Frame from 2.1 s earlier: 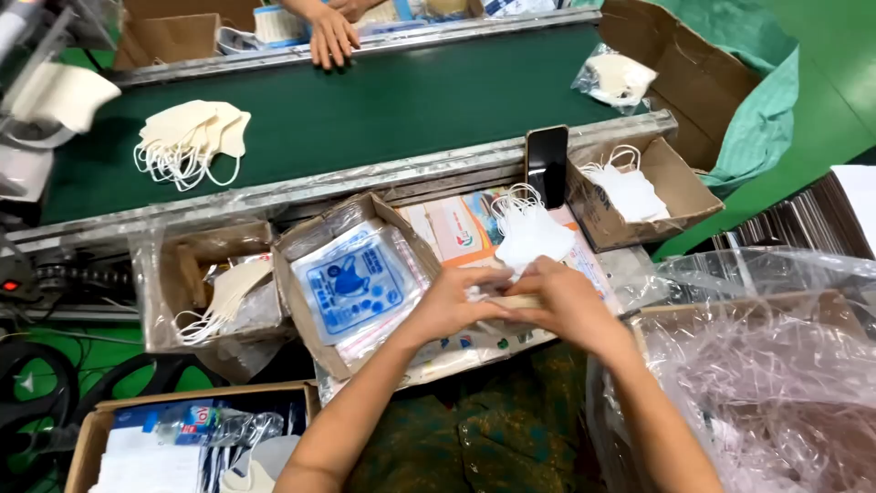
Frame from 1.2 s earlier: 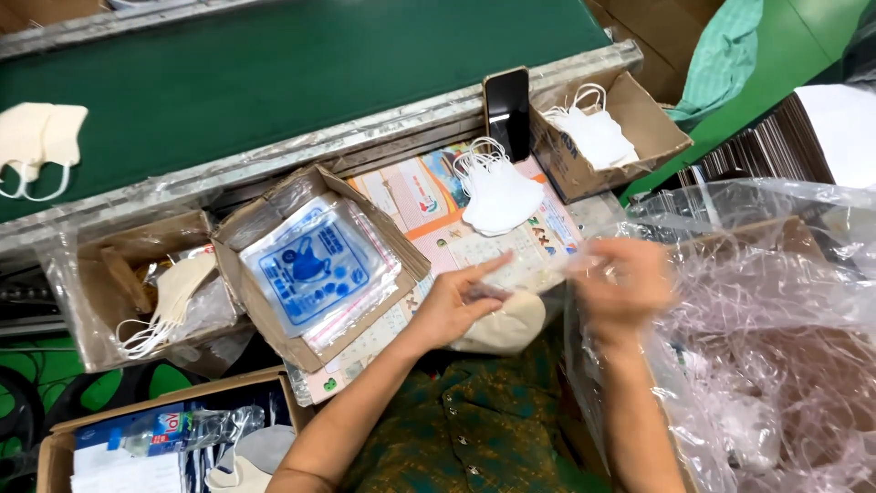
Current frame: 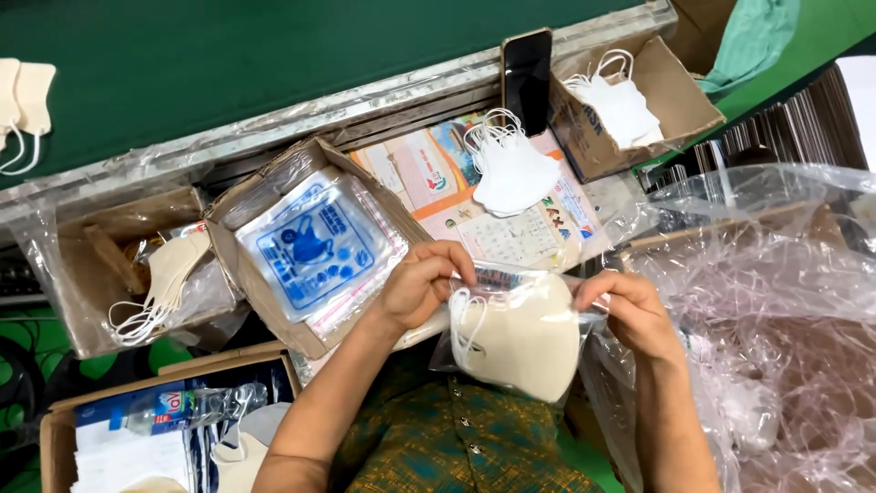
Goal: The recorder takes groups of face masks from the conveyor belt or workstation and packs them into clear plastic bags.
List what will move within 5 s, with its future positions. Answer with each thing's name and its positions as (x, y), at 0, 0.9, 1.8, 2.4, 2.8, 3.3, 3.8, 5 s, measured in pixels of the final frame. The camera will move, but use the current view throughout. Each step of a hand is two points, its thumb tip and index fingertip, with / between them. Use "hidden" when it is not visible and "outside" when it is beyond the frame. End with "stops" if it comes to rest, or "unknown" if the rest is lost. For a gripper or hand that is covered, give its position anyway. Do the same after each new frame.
stack of cream face masks: (22, 99) (22, 99) (22, 99) (22, 99) (22, 99) (110, 49) (374, 158) (475, 262)
left hand: (455, 269)/(470, 271) (369, 245)/(343, 217) (311, 285)/(328, 269) (329, 275)/(327, 246) (258, 134)/(244, 115) (163, 78)/(97, 28) (352, 175)/(353, 152) (477, 296)/(445, 243)
right hand: (594, 295)/(579, 293) (493, 187)/(486, 176) (451, 256)/(442, 249) (455, 250)/(446, 245) (469, 246)/(464, 244) (465, 246)/(457, 245) (463, 198)/(479, 142) (477, 289)/(484, 246)

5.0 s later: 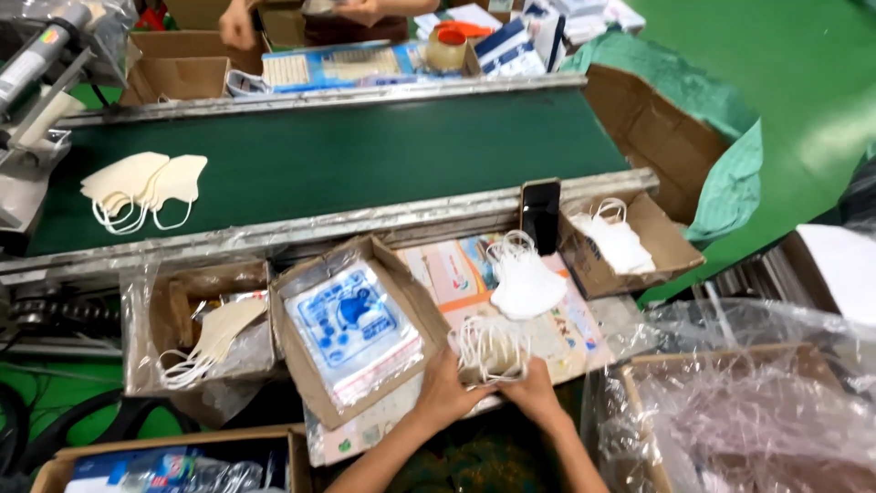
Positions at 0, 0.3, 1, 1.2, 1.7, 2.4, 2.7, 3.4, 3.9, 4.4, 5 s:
stack of cream face masks: (493, 356) (480, 372) (517, 352) (495, 356) (488, 346) (501, 337) (510, 345) (500, 364) (511, 381) (527, 404) (515, 382)
clear plastic bag with blue print: (353, 323) (353, 323) (351, 315) (352, 318) (387, 338) (407, 330) (416, 335) (477, 364) (491, 387) (516, 405) (509, 383)
left hand: (494, 387)/(469, 333) (485, 396)/(466, 345) (389, 341)/(388, 333) (376, 339)/(378, 341) (416, 332)/(414, 324) (425, 343)/(422, 335) (431, 344)/(425, 328) (478, 390)/(466, 300) (498, 398)/(502, 359) (510, 387)/(513, 328) (503, 377)/(492, 314)
right hand: (492, 385)/(500, 345) (486, 394)/(488, 357) (504, 378)/(513, 355) (490, 384)/(502, 358) (465, 368)/(475, 345) (471, 365)/(480, 339) (481, 372)/(487, 349) (510, 391)/(505, 372) (510, 400)/(510, 378) (548, 357)/(549, 340) (794, 445)/(792, 436)

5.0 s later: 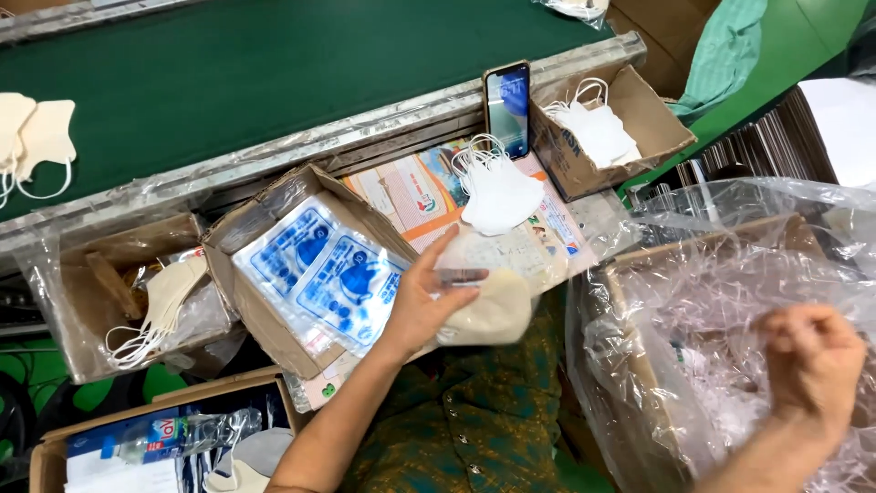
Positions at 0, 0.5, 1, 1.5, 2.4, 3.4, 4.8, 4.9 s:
stack of cream face masks: (486, 310) (498, 312) (499, 356) (449, 280) hidden hidden hidden hidden
clear plastic bag with blue print: (486, 301) (498, 303) (498, 351) (448, 274) hidden hidden hidden hidden
stack of cream face masks: (33, 134) (33, 134) (33, 134) (33, 134) (33, 134) (33, 134) (428, 198) (446, 231)
clear plastic bag with blue print: (353, 285) (353, 285) (353, 285) (353, 285) (293, 260) stops
left hand: (479, 297)/(461, 230) (488, 296)/(481, 239) (440, 294)/(460, 283) (367, 260)/(357, 245) (317, 287)/(302, 261) (278, 214)/(256, 179) (386, 203)/(394, 197) (423, 240)/(429, 229)
right hand: (777, 323)/(775, 314) (563, 313)/(564, 259) (572, 309)/(556, 304) (498, 229)/(520, 236) (432, 221)/(433, 204) (453, 234)/(441, 221) (474, 224)/(485, 174) (466, 231)/(472, 182)

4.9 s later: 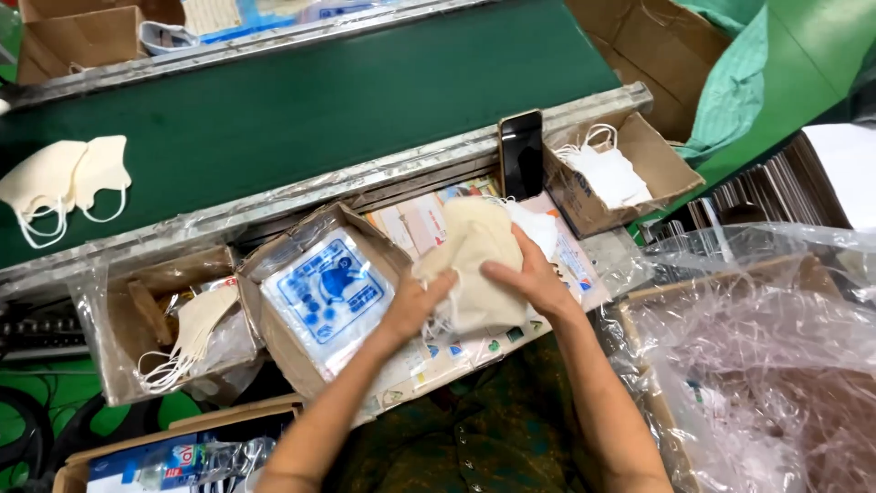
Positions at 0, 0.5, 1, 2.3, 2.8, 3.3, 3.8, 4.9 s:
stack of cream face masks: (474, 266) (542, 275) (464, 331) (466, 345) (466, 333) (460, 333) (448, 334) (506, 356)
clear plastic bag with blue print: (326, 290) (326, 290) (326, 290) (326, 290) (326, 290) (357, 309) (418, 334) (496, 342)
left hand: (448, 274)/(453, 262) (492, 372)/(475, 300) (467, 365)/(437, 310) (472, 364)/(437, 300) (392, 317)/(387, 302) (378, 288)/(377, 284) (443, 330)/(435, 283) (494, 352)/(503, 317)
right hand: (492, 265)/(495, 217) (550, 281)/(571, 253) (480, 348)/(500, 292) (467, 336)/(468, 297) (466, 354)/(468, 325) (459, 348)/(463, 318) (465, 319)/(471, 294) (524, 345)/(527, 327)

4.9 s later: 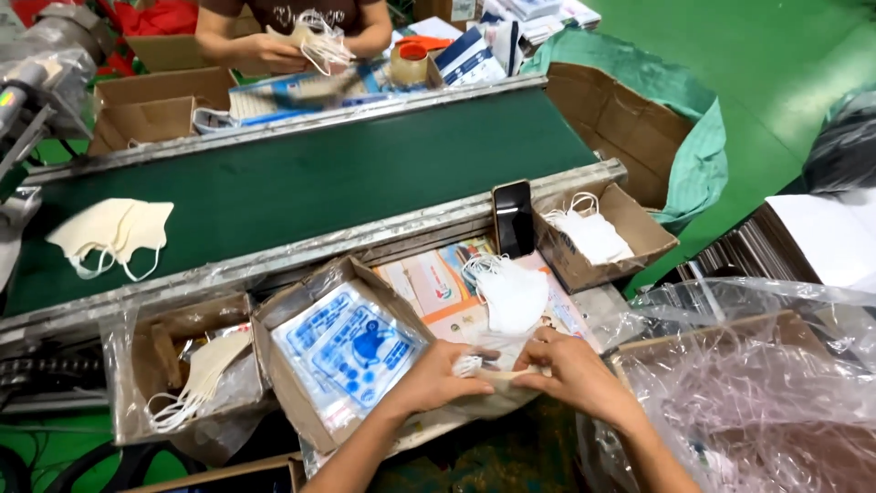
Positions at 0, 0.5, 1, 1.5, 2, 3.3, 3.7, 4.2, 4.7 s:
stack of cream face masks: (495, 383) (499, 414) (510, 406) (524, 434) (529, 433) (525, 407) (521, 432) (487, 238) (497, 142)
clear plastic bag with blue print: (490, 381) (499, 407) (510, 397) (525, 426) (529, 428) (527, 406) (527, 436) (498, 232) (505, 135)
stack of cream face masks: (112, 230) (112, 230) (112, 230) (112, 230) (112, 230) (112, 230) (112, 230) (112, 230) (208, 189)
left hand: (488, 392)/(497, 359) (505, 396)/(515, 366) (505, 385)/(510, 330) (519, 418)/(532, 359) (524, 420)/(533, 364) (502, 385)/(507, 338) (450, 368)/(463, 373) (344, 242)/(322, 215) (251, 216)/(221, 192)
right hand: (516, 384)/(520, 368) (515, 392)/(515, 381) (545, 349)/(544, 334) (551, 351)/(557, 342) (541, 364)/(543, 352) (572, 385)/(554, 365) (589, 387)/(571, 391) (518, 235)/(533, 237) (470, 269)/(463, 259)

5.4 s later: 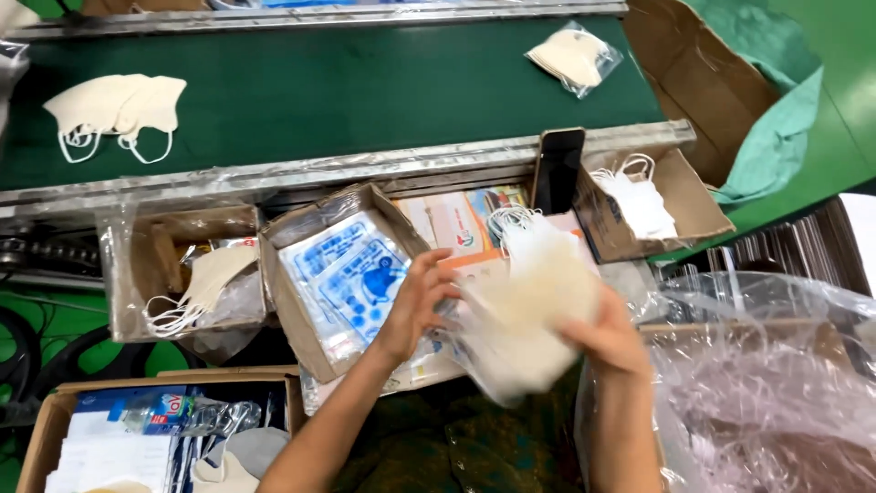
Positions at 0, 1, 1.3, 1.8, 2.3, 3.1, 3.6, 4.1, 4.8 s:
stack of cream face masks: (527, 315) (503, 324) (514, 359) (526, 317) (472, 298) (520, 315) (515, 328) (528, 368) (535, 340)
clear plastic bag with blue print: (367, 285) (367, 285) (367, 285) (371, 284) (387, 287) (477, 297) (498, 318) (516, 352) (517, 337)
left hand: (437, 275)/(452, 259) (498, 359)/(472, 296) (495, 380)/(503, 355) (412, 302)/(409, 302) (412, 281)/(411, 275) (493, 334)/(479, 243) (507, 332)/(514, 296) (518, 329)/(528, 279) (514, 324)/(511, 273)
right hand: (549, 318)/(544, 268) (498, 356)/(503, 312) (493, 370)/(503, 305) (507, 341)/(513, 321) (464, 319)/(470, 298) (530, 330)/(530, 308) (525, 343)/(522, 324) (556, 306)/(557, 290) (808, 439)/(799, 435)

